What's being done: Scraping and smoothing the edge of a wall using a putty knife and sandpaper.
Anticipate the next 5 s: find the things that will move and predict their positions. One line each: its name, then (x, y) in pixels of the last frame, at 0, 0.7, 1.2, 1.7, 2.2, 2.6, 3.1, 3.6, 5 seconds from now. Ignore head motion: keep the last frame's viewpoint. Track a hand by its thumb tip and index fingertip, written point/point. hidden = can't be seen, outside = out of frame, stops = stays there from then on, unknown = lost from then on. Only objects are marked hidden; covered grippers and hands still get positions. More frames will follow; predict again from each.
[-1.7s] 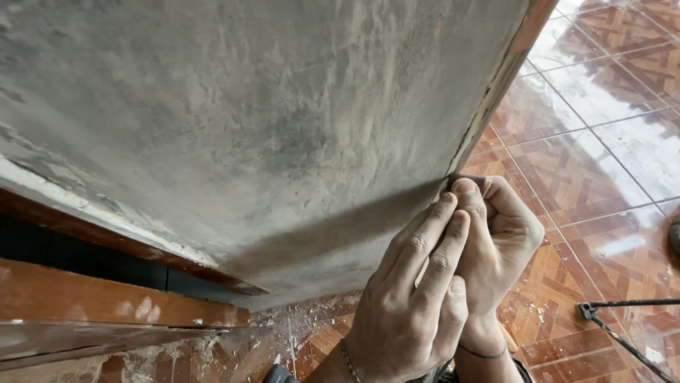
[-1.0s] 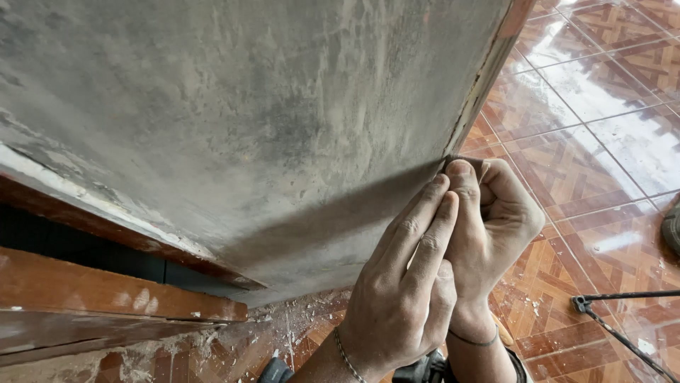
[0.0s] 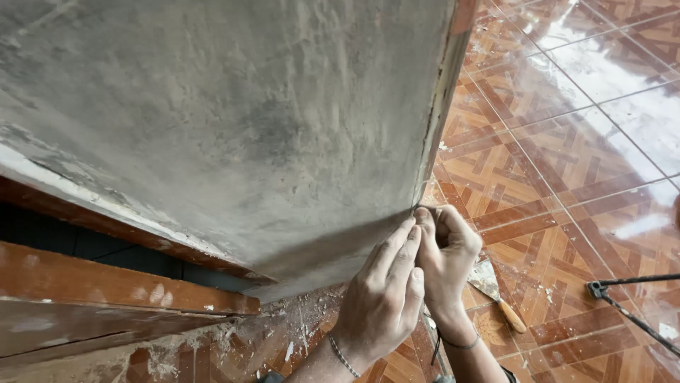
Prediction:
rolled brown sandpaper: (424, 212) (416, 200) (427, 206) (421, 203) (419, 229) (414, 207) (424, 209) (413, 284) (421, 279)
left hand: (414, 268)/(413, 225) (407, 273)/(410, 232) (405, 277)/(407, 235) (408, 280)/(409, 237) (380, 271)/(383, 245) (392, 274)/(394, 241) (388, 273)/(390, 242) (407, 272)/(405, 265) (429, 273)/(409, 257)
right hand: (420, 210)/(419, 223) (422, 191)/(421, 212) (432, 199)/(432, 218) (423, 196)/(423, 199) (416, 223)/(416, 228) (415, 203)/(415, 205) (419, 201)/(420, 204) (424, 281)/(418, 246) (423, 289)/(436, 271)

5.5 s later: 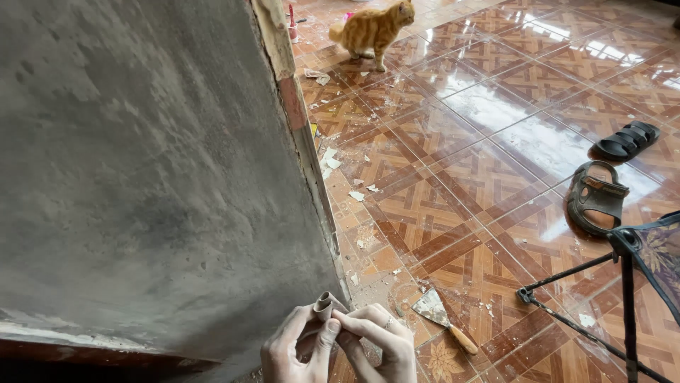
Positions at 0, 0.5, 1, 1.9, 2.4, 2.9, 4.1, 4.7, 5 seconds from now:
rolled brown sandpaper: (323, 317) (337, 324) (321, 333) (327, 311) (328, 311) (329, 309) (319, 245) (328, 269) (327, 266)
left hand: (332, 318)/(329, 300) (326, 317)/(323, 292) (321, 318)/(313, 315) (333, 320)/(321, 308) (334, 307)/(328, 297) (325, 298)/(328, 284) (326, 272)/(341, 288) (296, 281)/(294, 276) (271, 276)/(268, 271)
right hand: (339, 333)/(335, 314) (347, 316)/(343, 316) (327, 342)/(324, 323) (335, 326)/(336, 316) (333, 326)/(329, 304) (329, 311)/(334, 295) (320, 236)/(326, 247) (328, 249)/(330, 254) (327, 243)/(329, 251)

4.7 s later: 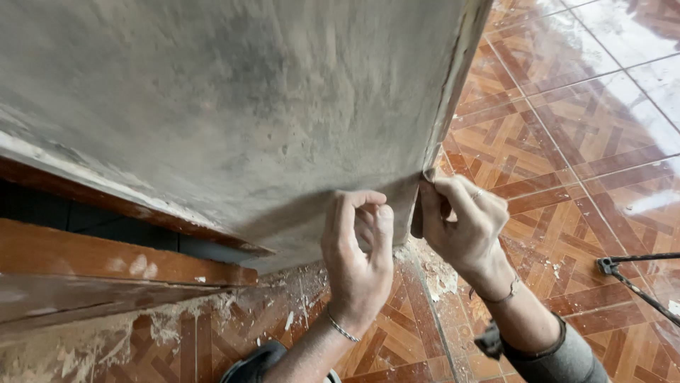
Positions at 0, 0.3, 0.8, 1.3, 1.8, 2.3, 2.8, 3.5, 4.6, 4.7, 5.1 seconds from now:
rolled brown sandpaper: (421, 202) (421, 198) (422, 184) (423, 211) (432, 193) (426, 216) (432, 195) (435, 193) (433, 196) (432, 189) (435, 201)
left hand: (384, 205)/(381, 200) (363, 193)/(360, 186) (352, 192)/(353, 184) (354, 194)/(359, 191) (355, 194)/(361, 191) (360, 190)/(368, 189) (364, 185)/(369, 183) (389, 192)/(392, 187) (382, 191)/(388, 184) (382, 191)/(387, 185) (401, 195)/(405, 182)
right hand: (427, 179)/(429, 185) (429, 172)/(429, 181) (428, 151)/(435, 168) (425, 186)/(427, 188) (432, 158)/(437, 173) (428, 176)/(433, 190) (439, 163)/(445, 181) (438, 164)/(437, 181) (429, 170)/(441, 188) (426, 164)/(434, 175) (423, 190)/(429, 195)

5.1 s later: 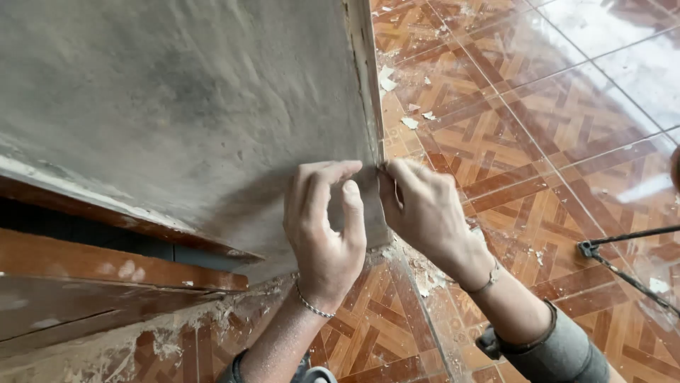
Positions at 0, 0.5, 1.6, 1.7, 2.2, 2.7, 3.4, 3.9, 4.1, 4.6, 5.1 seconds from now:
rolled brown sandpaper: (384, 181) (428, 205) (442, 242) (442, 242) hidden hidden hidden hidden hidden hidden hidden
putty knife with wooden handle: hidden (499, 251) (475, 217) (453, 214) (418, 211) (419, 208) (414, 198) (416, 196) (416, 193) (425, 189) (421, 188)
left hand: (349, 178)/(353, 166) (361, 223)/(375, 202) (394, 214)/(398, 191) (399, 214)/(399, 198) (401, 196)/(400, 206) (401, 196)/(402, 206) (397, 191)/(401, 201) (400, 196)/(401, 200) (397, 194)/(403, 200) (406, 192)/(409, 203) (401, 191)/(405, 197)
right hand: (382, 175)/(388, 179) (427, 192)/(432, 193) (468, 230)/(471, 224) (447, 229)/(450, 219) (412, 219)/(411, 214) (413, 217)/(412, 208) (412, 210)/(407, 204) (411, 199)/(418, 201) (410, 196)/(413, 193) (419, 194)/(418, 186) (412, 196)/(413, 192)

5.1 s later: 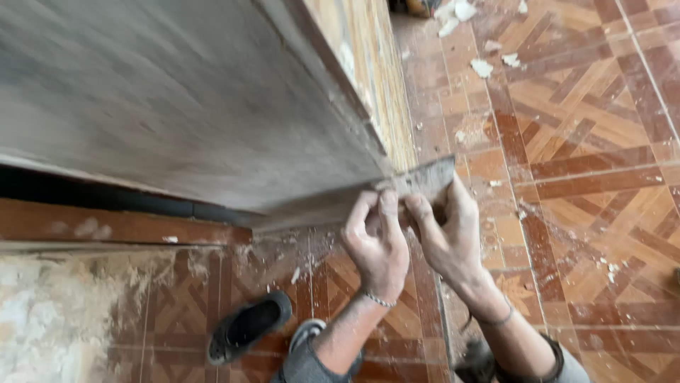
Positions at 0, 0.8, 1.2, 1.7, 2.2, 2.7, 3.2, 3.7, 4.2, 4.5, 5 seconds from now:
putty knife with wooden handle: (426, 191) (432, 194) (431, 193) (430, 186) (425, 195) (421, 198) (417, 190) (416, 190) (417, 187) (417, 184) (413, 178)
left hand: (390, 194)/(399, 200) (400, 188)/(408, 197) (401, 185)/(410, 196) (395, 183)/(405, 191) (391, 196)/(398, 208) (390, 197)/(398, 203) (382, 194)/(392, 199) (381, 194)/(389, 209) (382, 192)/(393, 203) (383, 189)/(394, 199) (374, 185)/(388, 194)
right hand: (415, 196)/(420, 190) (424, 196)/(428, 183) (422, 196)/(428, 186) (420, 189)/(423, 180) (414, 201)/(417, 189) (411, 202)/(420, 199) (406, 194)/(415, 187) (407, 196)/(409, 186) (410, 196)/(414, 187) (408, 192)/(411, 175) (401, 183)/(413, 177)

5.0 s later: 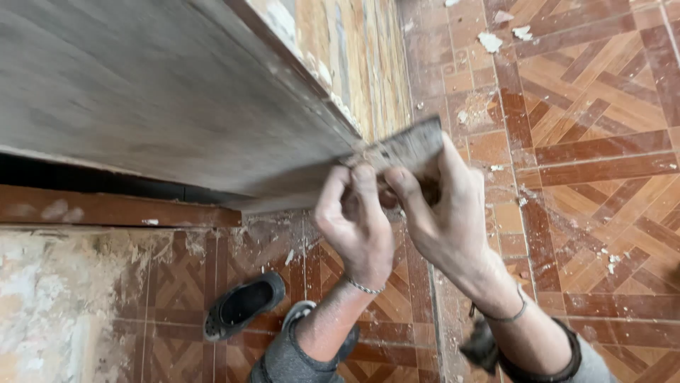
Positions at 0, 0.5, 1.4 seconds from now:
right hand: (392, 168)/(405, 161) (392, 177)/(396, 167) (391, 180)/(405, 177)

